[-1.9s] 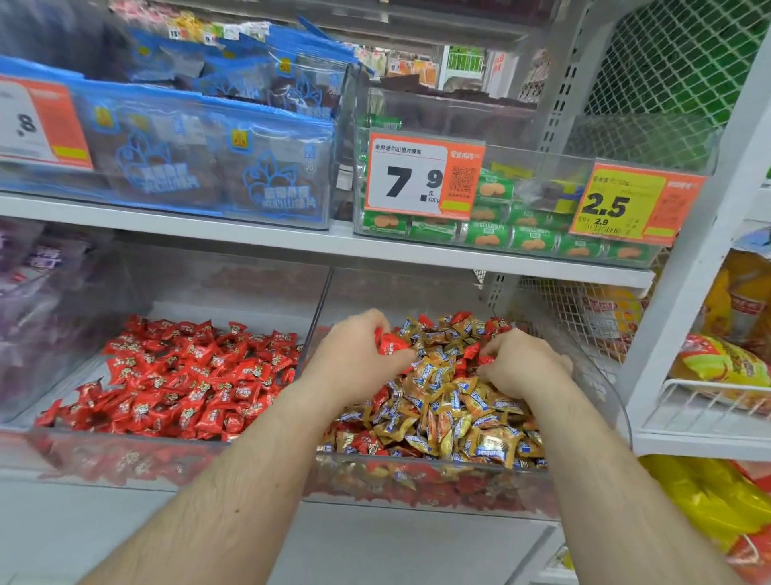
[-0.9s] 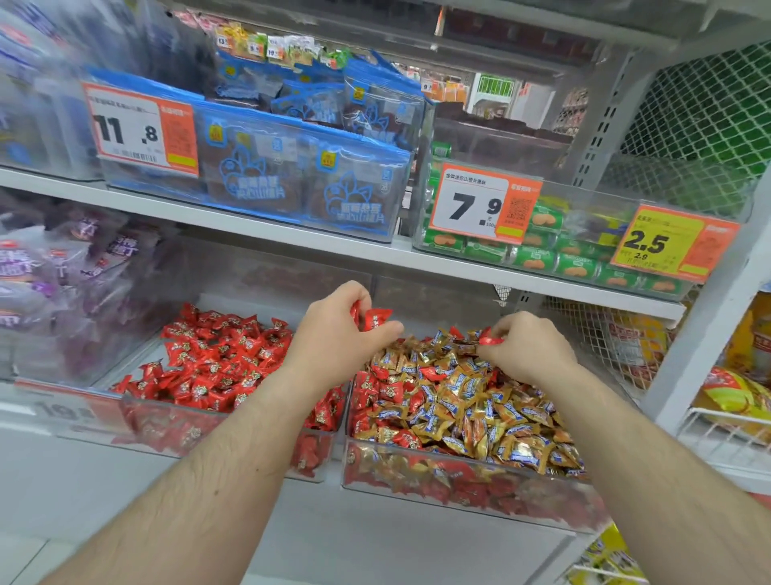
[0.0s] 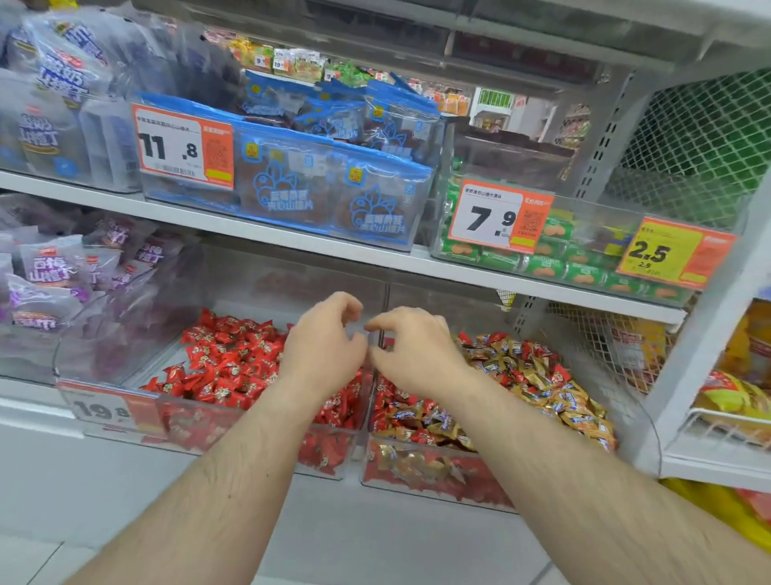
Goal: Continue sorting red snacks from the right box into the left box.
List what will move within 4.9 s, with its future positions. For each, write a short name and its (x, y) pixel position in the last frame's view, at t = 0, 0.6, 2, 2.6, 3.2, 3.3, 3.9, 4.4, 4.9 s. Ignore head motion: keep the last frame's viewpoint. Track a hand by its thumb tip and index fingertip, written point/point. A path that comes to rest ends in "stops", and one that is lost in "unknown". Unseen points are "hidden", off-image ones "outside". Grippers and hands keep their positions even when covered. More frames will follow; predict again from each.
bunch of red wrapped candies: hidden hidden (478, 438) (478, 438) (478, 438) (478, 438) (478, 438) (478, 438) (467, 426)
left hand: (354, 332)/(361, 307) (552, 428)/(516, 373) (446, 376)/(464, 352) (452, 442)/(437, 414) (424, 394)/(428, 400) (441, 409)/(427, 400) (443, 439)/(422, 429) (472, 394)/(491, 407) (466, 435)/(459, 420)
right hand: (364, 340)/(359, 330) (531, 336)/(538, 363) (536, 308)/(515, 339) (541, 387)/(538, 359) (524, 373)/(523, 392) (505, 402)/(508, 390) (561, 363)/(583, 388) (528, 379)/(521, 379) (513, 384)/(513, 376)

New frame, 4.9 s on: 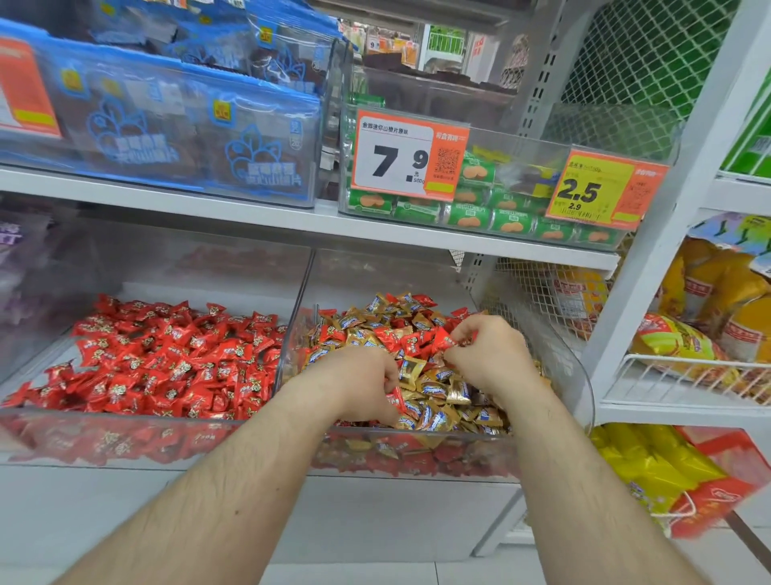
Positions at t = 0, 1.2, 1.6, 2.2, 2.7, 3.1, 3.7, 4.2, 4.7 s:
bunch of red wrapped candies: (395, 399) (204, 295) hidden hidden hidden hidden hidden hidden hidden
bunch of red wrapped candies: (443, 341) (272, 327) hidden hidden hidden hidden hidden hidden hidden
left hand: (395, 409)/(388, 394) (223, 310)/(229, 294) (174, 365)/(165, 300) (383, 332)/(396, 303) (374, 344)/(376, 305) (346, 352)/(365, 300) (346, 383)/(378, 336) (390, 370)/(392, 355) (365, 347)/(365, 340)
right hand: (448, 348)/(448, 339) (227, 320)/(239, 311) (185, 301)/(210, 312) (449, 316)/(453, 327) (380, 318)/(401, 323) (377, 305)/(373, 340) (452, 379)/(438, 341) (502, 328)/(471, 320) (451, 362)/(437, 337)

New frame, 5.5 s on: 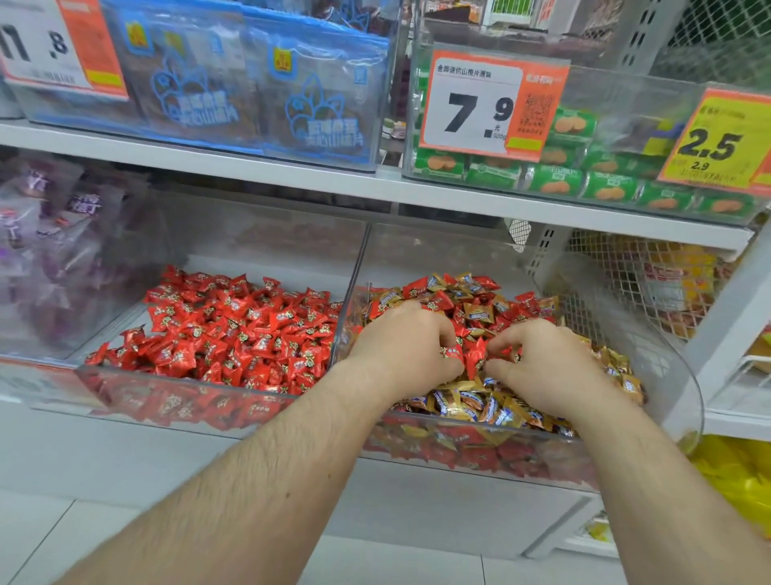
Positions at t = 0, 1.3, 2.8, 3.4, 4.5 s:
bunch of red wrapped candies: (453, 352) (255, 310) hidden hidden hidden
bunch of red wrapped candies: (507, 353) (276, 297) hidden hidden hidden
left hand: (466, 357)/(458, 341) (244, 325)/(273, 288) (464, 342)/(463, 299) (426, 359)/(443, 310) (443, 362)/(431, 360)
right hand: (482, 358)/(483, 346) (267, 291)/(276, 289) (457, 279)/(460, 304) (482, 266)/(446, 325) (619, 306)/(612, 290)

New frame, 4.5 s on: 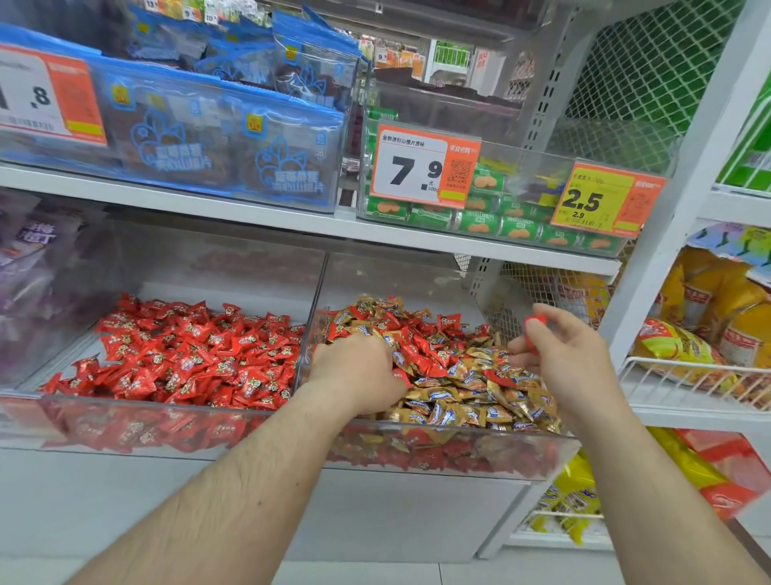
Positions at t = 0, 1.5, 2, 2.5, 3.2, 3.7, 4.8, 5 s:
bunch of red wrapped candies: hidden (352, 291) (220, 302) hidden hidden hidden hidden hidden
bunch of red wrapped candies: (535, 323) (443, 345) (271, 323) (240, 338) hidden hidden hidden hidden
left hand: (395, 375)/(385, 373) (372, 281)/(353, 299) (215, 281)/(225, 301) (202, 321)/(216, 310) (368, 320)/(399, 312) (374, 346)/(400, 334) (420, 406)/(416, 399) (419, 401)/(403, 401)
right hand: (530, 321)/(525, 309) (427, 351)/(436, 349) (256, 325)/(269, 323) (220, 343)/(237, 332) (389, 316)/(407, 330) (430, 307)/(409, 356) (451, 389)/(466, 370) (458, 388)/(470, 378)

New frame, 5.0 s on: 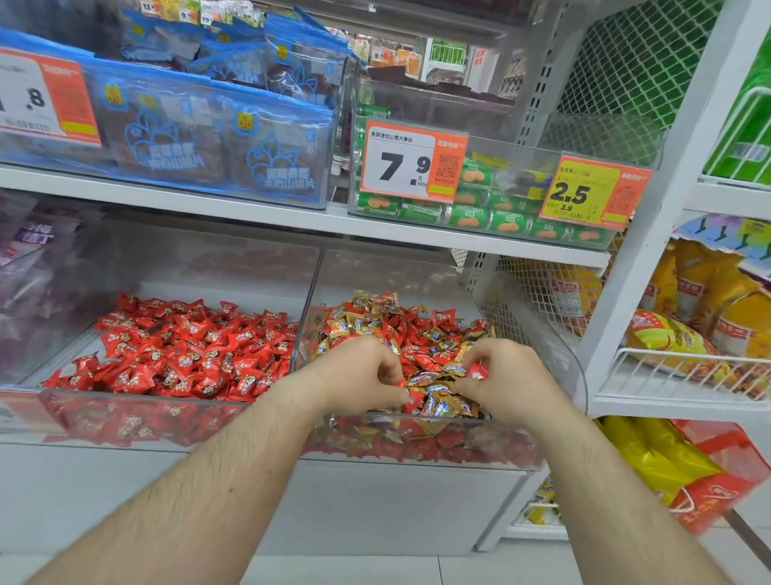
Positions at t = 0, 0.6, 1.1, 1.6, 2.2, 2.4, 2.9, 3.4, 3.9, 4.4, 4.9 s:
bunch of red wrapped candies: (408, 398) (403, 350) (399, 309) (189, 298) hidden hidden hidden hidden hidden hidden hidden
bunch of red wrapped candies: (476, 372) (440, 348) (447, 310) (230, 290) hidden hidden hidden hidden hidden hidden hidden
left hand: (412, 392)/(396, 393) (413, 366)/(399, 363) (404, 314)/(402, 329) (186, 291)/(185, 299) (183, 364)/(223, 362) (158, 363)/(186, 367) (242, 304)/(271, 292) (382, 332)/(400, 304) (371, 331)/(382, 300) (367, 328)/(381, 300) (377, 346)/(405, 327)
right hand: (451, 380)/(462, 370) (424, 354)/(426, 328) (437, 311)/(444, 334) (210, 281)/(218, 285) (235, 377)/(229, 387) (227, 377)/(211, 357) (275, 318)/(251, 316) (450, 316)/(433, 319) (388, 309)/(395, 329) (381, 327)/(392, 339) (410, 398)/(412, 341)

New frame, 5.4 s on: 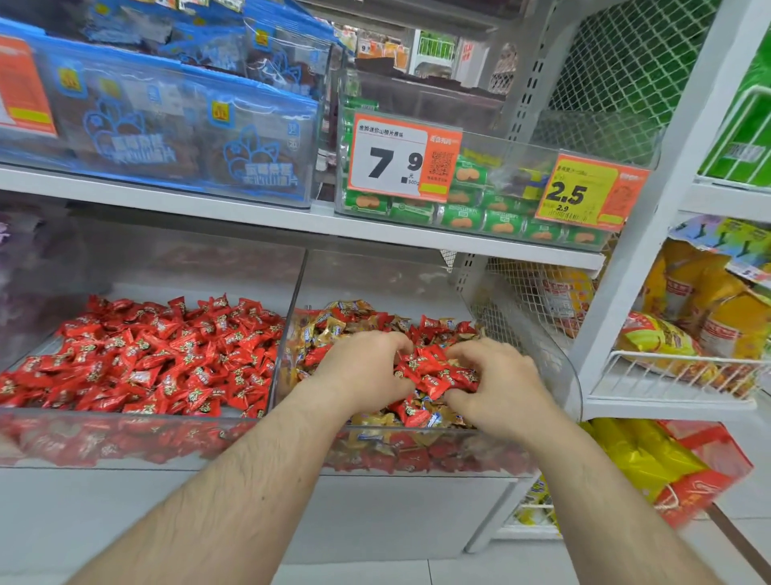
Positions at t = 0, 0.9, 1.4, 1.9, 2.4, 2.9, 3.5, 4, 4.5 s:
bunch of red wrapped candies: hidden (406, 414) (386, 391) (391, 346) (418, 364) (314, 354) (168, 341) hidden hidden
bunch of red wrapped candies: hidden (454, 383) (495, 356) (431, 382) (504, 342) (385, 352) (200, 360) hidden hidden
left hand: (413, 377)/(413, 345) (411, 417)/(399, 409) (392, 415)/(385, 404) (384, 327)/(382, 350) (430, 375)/(408, 356) (263, 258)/(259, 298) (168, 342)/(156, 327) (257, 309)/(265, 297) (358, 337)/(366, 319)
right hand: (443, 390)/(439, 352) (443, 389)/(428, 371) (480, 345)/(468, 324) (407, 380)/(435, 368) (476, 334)/(501, 353) (372, 320)/(353, 326) (193, 319)/(173, 334) (303, 312)/(291, 315) (428, 354)/(422, 336)

